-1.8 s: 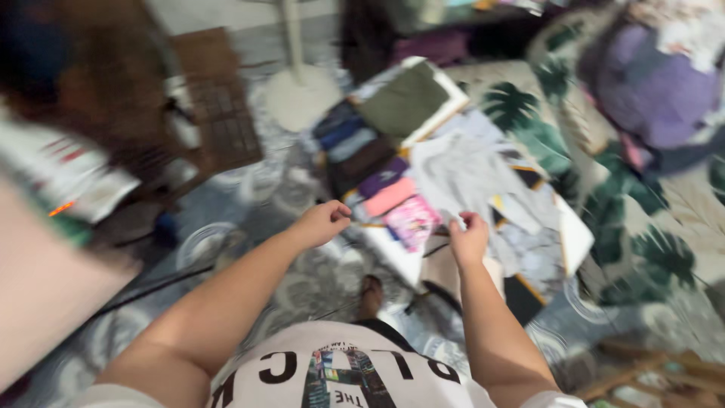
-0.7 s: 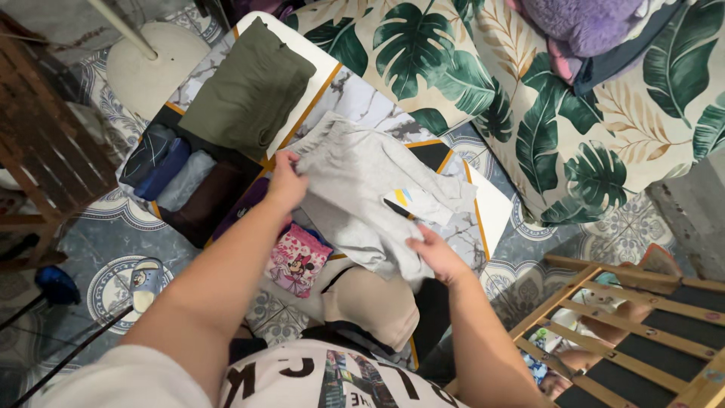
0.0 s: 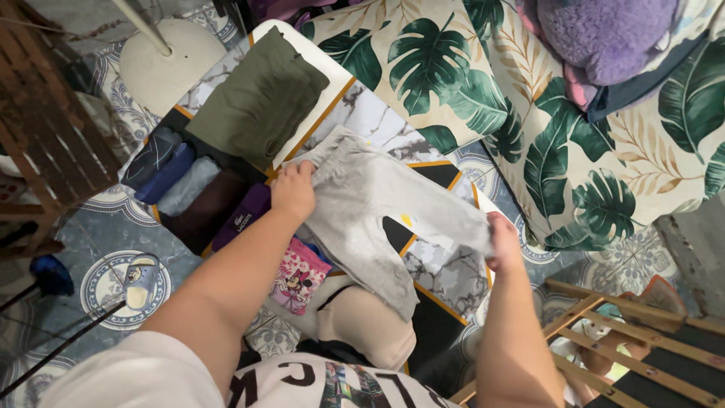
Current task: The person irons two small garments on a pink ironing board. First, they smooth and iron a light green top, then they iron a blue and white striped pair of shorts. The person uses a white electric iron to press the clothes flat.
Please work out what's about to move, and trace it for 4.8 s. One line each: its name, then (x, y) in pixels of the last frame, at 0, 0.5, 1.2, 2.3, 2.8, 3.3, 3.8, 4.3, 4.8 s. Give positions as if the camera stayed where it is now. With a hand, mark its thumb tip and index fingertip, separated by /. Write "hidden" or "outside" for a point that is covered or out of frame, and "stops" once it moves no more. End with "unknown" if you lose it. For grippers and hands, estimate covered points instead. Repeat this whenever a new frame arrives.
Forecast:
light grey small pants: (362, 204) (399, 204) hidden hidden hidden hidden hidden hidden hidden
left hand: (307, 182)/(309, 171) (358, 196)/(365, 173) (223, 78)/(218, 45) unknown
right hand: (493, 219)/(484, 220) (446, 217)/(455, 204) (356, 69)/(366, 56) unknown

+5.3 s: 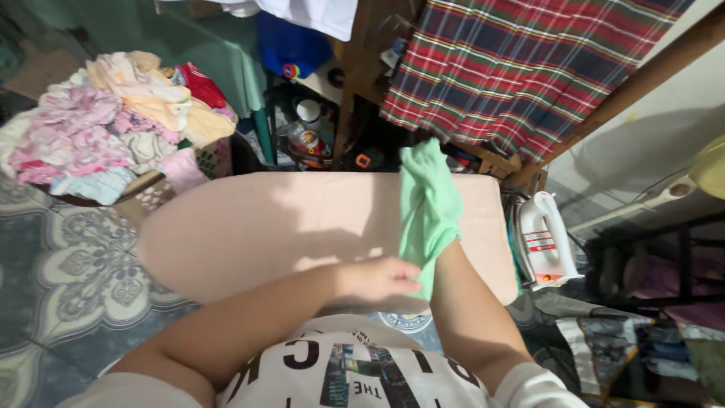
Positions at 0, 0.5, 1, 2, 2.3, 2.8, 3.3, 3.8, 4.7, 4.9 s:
light green small pants: (427, 210) (376, 212) (393, 219) (353, 223) (362, 230) (346, 226) (338, 224) (334, 224) (366, 228) (372, 220)
left hand: (419, 290)/(409, 294) (378, 251)/(375, 227) (389, 252)/(388, 229) (341, 202)/(346, 203) (348, 206)/(362, 208) (325, 192)/(339, 194) (326, 202)/(323, 193) (325, 194)/(331, 192) (374, 238)/(378, 226) (376, 235)/(381, 226)
right hand: (428, 175)/(419, 166) (383, 188)/(369, 181) (391, 200)/(378, 185) (376, 216)/(369, 210) (381, 246)/(368, 234) (370, 227)/(356, 223) (412, 213)/(414, 204) (365, 243)/(366, 239) (364, 225)/(355, 223) (380, 214)/(373, 213)

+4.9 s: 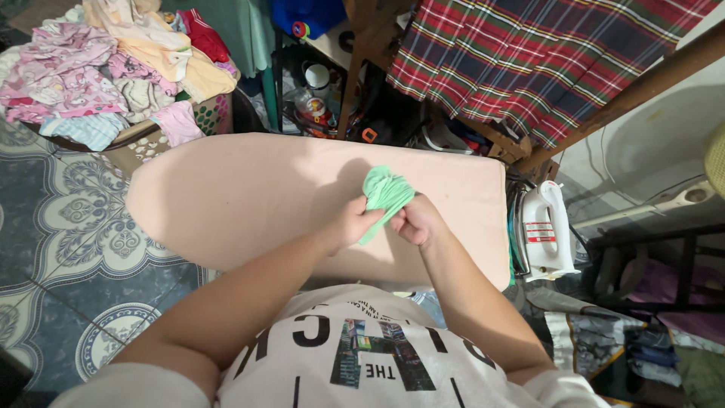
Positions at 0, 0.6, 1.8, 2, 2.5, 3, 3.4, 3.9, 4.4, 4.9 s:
light green small pants: (386, 197) (392, 198) (368, 212) (370, 222) (365, 207) (350, 179) (362, 175) (347, 195) (344, 202) (341, 207)
left hand: (384, 213)/(390, 204) (390, 236)/(392, 225) (359, 199)/(365, 199) (369, 197)/(387, 208) (350, 197)/(348, 194) (279, 133)/(299, 138) (284, 171)/(277, 175) (293, 198)/(283, 197) (279, 221)/(280, 216) (277, 207)/(273, 205)
right hand: (389, 192)/(382, 190) (377, 203)/(374, 197) (399, 185)/(389, 189) (394, 192)/(393, 194) (421, 191)/(411, 193) (489, 172)/(473, 171) (487, 198)/(485, 200) (435, 221)/(460, 193) (450, 238)/(462, 203) (442, 228)/(465, 198)

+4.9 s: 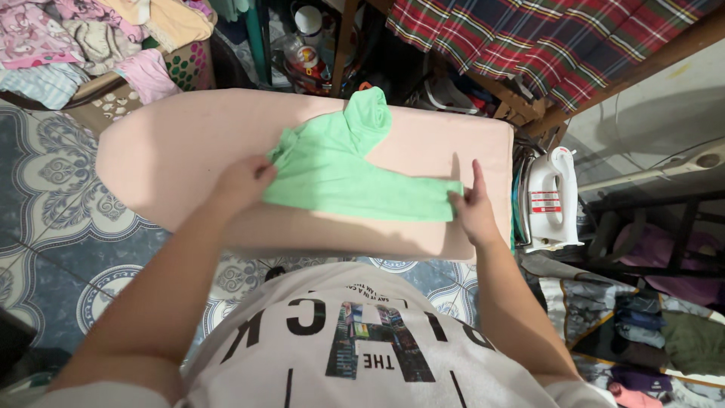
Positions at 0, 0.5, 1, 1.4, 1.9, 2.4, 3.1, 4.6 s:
light green small pants: (342, 172) (346, 174) (338, 178) (331, 175) (341, 188) (349, 191) (353, 190) (344, 169)
left hand: (274, 172)/(269, 170) (289, 160)/(284, 163) (290, 165)/(267, 155) (278, 145)/(274, 151) (306, 163)/(303, 150) (346, 172)/(345, 169) (359, 184)/(358, 180) (270, 138)/(256, 138)
right hand: (450, 196)/(476, 163) (445, 196)/(465, 161) (450, 177)/(454, 165) (379, 122)/(384, 111) (376, 203)/(368, 193) (365, 188)/(364, 176) (363, 181)/(358, 170) (456, 135)/(470, 118)

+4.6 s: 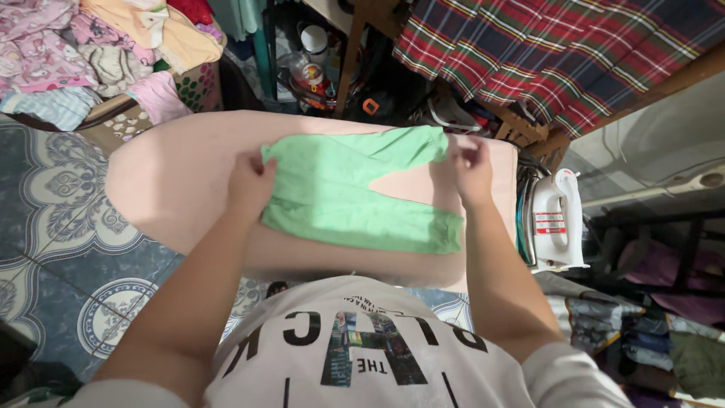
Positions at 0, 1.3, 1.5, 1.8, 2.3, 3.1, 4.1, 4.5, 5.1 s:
light green small pants: (346, 188) (338, 181) (338, 180) (339, 181) (341, 179) (345, 176) (315, 181) (303, 171) (301, 167)
white electric iron: (553, 221) (553, 221) (553, 221) (553, 221) (553, 221) (553, 221) (497, 215) (327, 214) (307, 214)
left hand: (274, 159)/(260, 159) (273, 197)/(249, 179) (270, 193)/(250, 176) (277, 184)/(260, 180) (266, 169)/(245, 162) (286, 198)/(280, 181) (239, 188)/(216, 186) (241, 179)/(233, 183) (241, 181)/(237, 180)
right hand: (455, 154)/(468, 139) (447, 204)/(461, 198) (448, 203)/(463, 191) (450, 203)/(462, 193) (452, 205)/(463, 194) (450, 208)/(465, 192) (502, 197)/(521, 182) (359, 212)/(370, 193) (358, 215)/(364, 198)

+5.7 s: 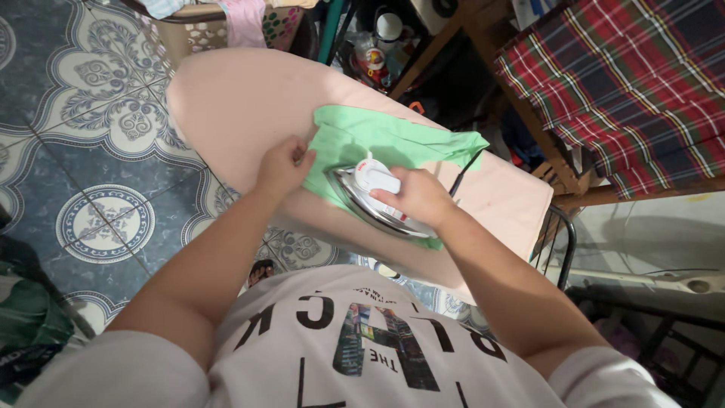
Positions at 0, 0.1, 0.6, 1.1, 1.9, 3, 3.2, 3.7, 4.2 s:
light green small pants: (379, 150) (382, 148) (375, 152) (384, 168) (378, 170) (385, 147) (390, 146) (389, 142) (382, 152)
white electric iron: (378, 196) (370, 192) (408, 210) (512, 249) (476, 247) (373, 189) (369, 182) (362, 178) (376, 203)
left hand: (314, 153)/(303, 154) (314, 153)/(302, 154) (310, 151)/(302, 152) (320, 159)/(303, 158) (315, 157)/(302, 153) (302, 166)/(293, 173) stops
right hand: (373, 195)/(392, 185) (365, 189)/(384, 179) (406, 208)/(424, 201) (522, 238)/(532, 236) (481, 230)/(496, 233) (366, 186)/(385, 176) (358, 170)/(380, 166) (356, 169)/(375, 164) (370, 204)/(387, 194)

